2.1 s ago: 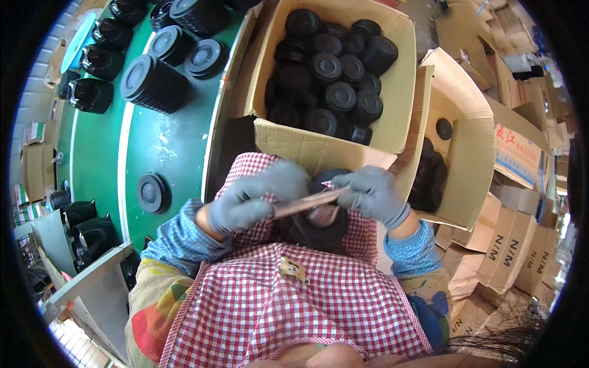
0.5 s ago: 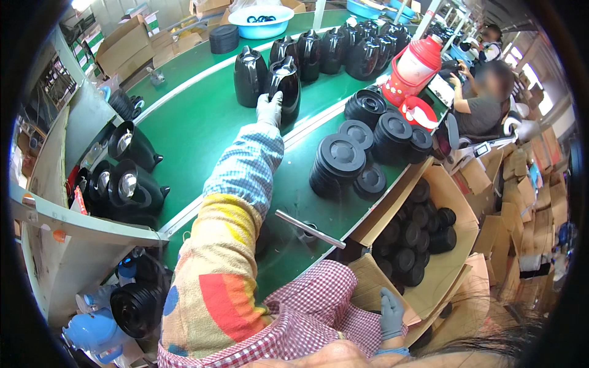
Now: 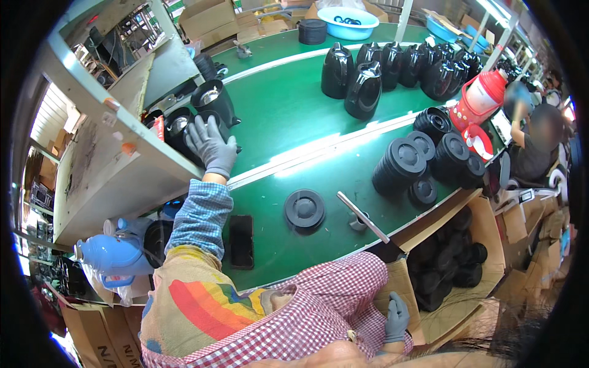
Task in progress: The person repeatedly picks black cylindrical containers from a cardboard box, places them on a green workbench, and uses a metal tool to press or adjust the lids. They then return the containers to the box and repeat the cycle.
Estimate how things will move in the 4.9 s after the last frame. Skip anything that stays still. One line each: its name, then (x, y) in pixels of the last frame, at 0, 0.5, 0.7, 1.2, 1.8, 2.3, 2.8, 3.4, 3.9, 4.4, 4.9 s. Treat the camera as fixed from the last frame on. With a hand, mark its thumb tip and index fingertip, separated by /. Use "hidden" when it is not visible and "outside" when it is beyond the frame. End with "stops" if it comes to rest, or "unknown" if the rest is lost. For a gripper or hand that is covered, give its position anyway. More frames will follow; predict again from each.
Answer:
glossy black thermos jug: (208, 136) (306, 153) (403, 280) (372, 352) (367, 341) (366, 340) (365, 367) stops
round black plastic lid: (407, 156) (407, 156) (407, 156) (407, 156) (407, 156) (405, 149) (410, 346) (375, 355) (376, 352) (381, 352) (383, 352)
left hand: (232, 138)/(212, 117) (298, 189)/(296, 181) (364, 297)/(375, 299) outside (339, 346)/(350, 346) (391, 161)/(400, 144) (396, 337)/(412, 324) (380, 345)/(381, 346) (378, 344)/(382, 343) (368, 351)/(378, 345) (370, 352)/(384, 348)
right hand: (392, 302)/(392, 296) (404, 330)/(408, 320) (411, 339)/(429, 323) (395, 346)/(397, 332) (387, 329)/(386, 316) (404, 336)/(405, 325) (425, 360)/(418, 332) (375, 355)/(376, 359) (378, 350)/(377, 351) (381, 351)/(393, 336) (371, 363)/(390, 342)

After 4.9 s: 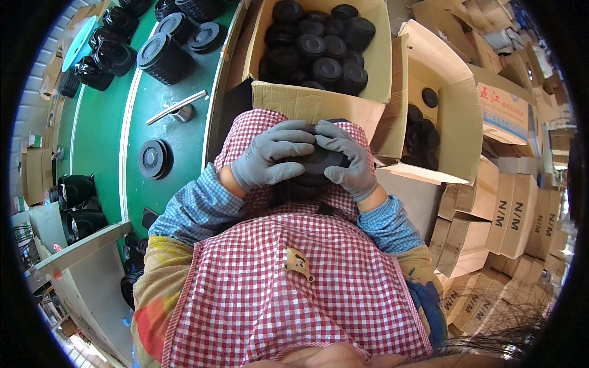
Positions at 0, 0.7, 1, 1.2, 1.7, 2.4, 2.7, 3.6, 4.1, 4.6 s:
metal T-handle wrench: (179, 109) (179, 109) (179, 109) (179, 109) (179, 109) (179, 109) (179, 109) (179, 106) (305, 129) (318, 138)
round black plastic lid: (311, 156) (303, 155) (311, 161) (318, 165) (315, 153) (317, 144) (315, 147) (309, 156) (307, 159) (313, 164)
left hand: (301, 171)/(312, 151) (286, 152)/(305, 134) (308, 176)/(303, 117) (317, 188)/(317, 128) (305, 163)/(303, 110) (339, 133)/(337, 127) (332, 137)/(335, 128) (178, 107)/(173, 88) (285, 136)/(275, 122) (309, 147)/(298, 143)
right hand: (325, 177)/(317, 142) (306, 175)/(313, 138) (318, 163)/(312, 133) (318, 169)/(313, 137) (317, 188)/(308, 148) (285, 199)/(259, 170) (302, 197)/(275, 170) (346, 126)/(348, 96) (323, 135)/(315, 103) (334, 140)/(323, 125)

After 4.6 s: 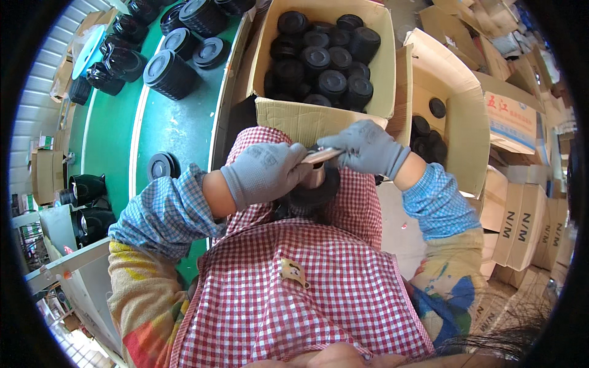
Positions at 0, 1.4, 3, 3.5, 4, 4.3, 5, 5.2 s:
metal T-handle wrench: (315, 160) (302, 149) (182, 122) stops
glossy black thermos jug: (306, 202) (306, 202) (107, 124) (106, 97) stops
glossy black thermos jug: (87, 189) (87, 189) (87, 189) (87, 189) (83, 182) (77, 142) (306, 188) (309, 182)
round black plastic lid: (311, 184) (296, 171) hidden hidden hidden hidden hidden hidden
left hand: (304, 171)/(295, 166) (362, 214)/(360, 199) (107, 137)/(109, 136) (110, 98)/(112, 104) (88, 177)/(79, 175) (95, 153)/(83, 149) (314, 232)/(318, 216) (292, 219)/(299, 206)
right hand: (331, 162)/(321, 146) (291, 125)/(282, 145) (205, 120)/(208, 113) (278, 110)/(274, 104) (311, 120)/(308, 117) (309, 121)/(303, 112) (315, 166)/(290, 163) (316, 153)/(306, 142)

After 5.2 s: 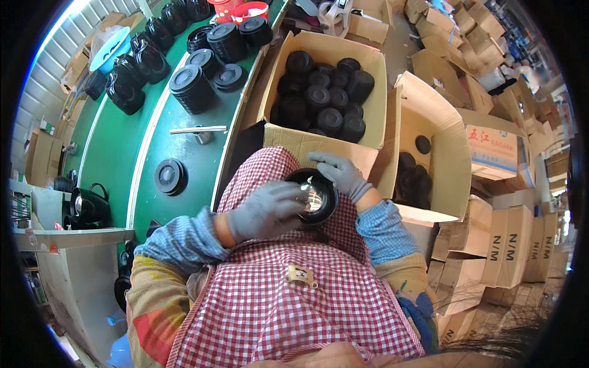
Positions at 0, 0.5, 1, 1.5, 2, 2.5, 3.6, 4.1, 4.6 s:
glossy black thermos jug: (310, 196) (301, 192) (303, 207) stops
round black plastic lid: (184, 78) (184, 79) (244, 96) (304, 193) (300, 194) (300, 188) (307, 181) (317, 180) (308, 183)
left hand: (296, 224)/(304, 209) (192, 91)/(179, 78) (218, 113)/(225, 94) (292, 172)/(305, 179) (298, 182)/(305, 182) (302, 171)/(307, 178) (295, 184)/(305, 183) (317, 209)/(319, 155) (315, 163)/(320, 160)
right hand: (318, 171)/(308, 161) (303, 207)/(307, 191) (340, 131)/(333, 111) (319, 195)/(313, 187) (312, 208)/(310, 192) (313, 200)/(313, 190) (316, 194)/(316, 172) (320, 184)/(311, 165) (295, 225)/(275, 182)

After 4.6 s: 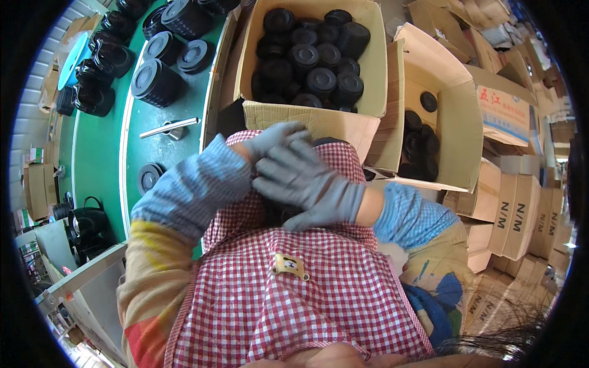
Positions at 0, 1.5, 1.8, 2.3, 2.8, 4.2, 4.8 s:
metal T-handle wrench: (171, 129) (171, 129) (171, 129) (171, 129) (179, 119) (312, 174) (298, 156)
left hand: (306, 147)/(312, 142) (326, 156)/(323, 149) (322, 160)/(324, 149) (254, 117)/(254, 102) (172, 130)/(170, 128) (319, 127)/(324, 122) (355, 229)/(363, 215)
right hand: (286, 230)/(257, 184) (291, 218)/(266, 198) (309, 213)/(283, 192) (324, 188)/(318, 141) (329, 153)/(330, 115) (300, 207)/(276, 153) (313, 135)/(277, 143)

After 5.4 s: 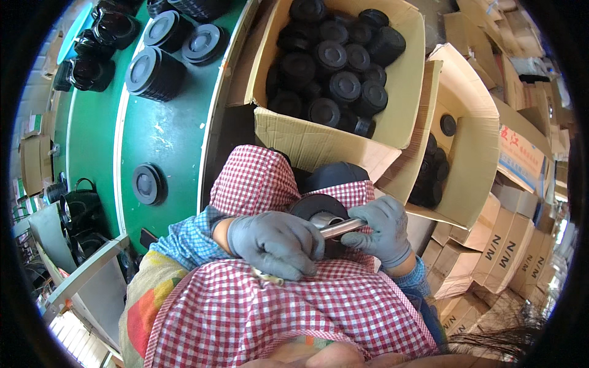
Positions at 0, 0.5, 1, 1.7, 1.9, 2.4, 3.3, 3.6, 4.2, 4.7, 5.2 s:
metal T-handle wrench: (331, 229) (380, 135) (239, 120) (173, 127) (173, 127) (173, 127) (173, 127) (180, 116) (315, 208) (313, 217) (318, 214)
glossy black thermos jug: (318, 230) (296, 213) (138, 144) (85, 100) (86, 94) (82, 110) (299, 229) (301, 234) (304, 241) stops
round black plastic lid: (318, 217) (298, 190) hidden hidden hidden hidden (305, 218) (307, 222) (305, 232) (313, 234) (316, 232)
left hand: (294, 282)/(311, 278) (259, 251)/(267, 246) (138, 197)/(136, 187) (90, 101)/(91, 103) (93, 98)/(94, 100) (99, 137)/(93, 139) (263, 239)/(271, 229) (162, 122)/(157, 115) (291, 209)/(286, 184) (290, 242)/(292, 213) (304, 241)/(297, 237)
right hand: (338, 239)/(355, 212) (386, 146)/(379, 147) (267, 122)/(271, 114) (299, 144)/(297, 134) (304, 151)/(303, 143) (273, 153)/(268, 141) (308, 227)/(309, 193) (323, 220)/(325, 187) (331, 222)/(329, 185) (328, 215)/(307, 190) (337, 208)/(302, 199)

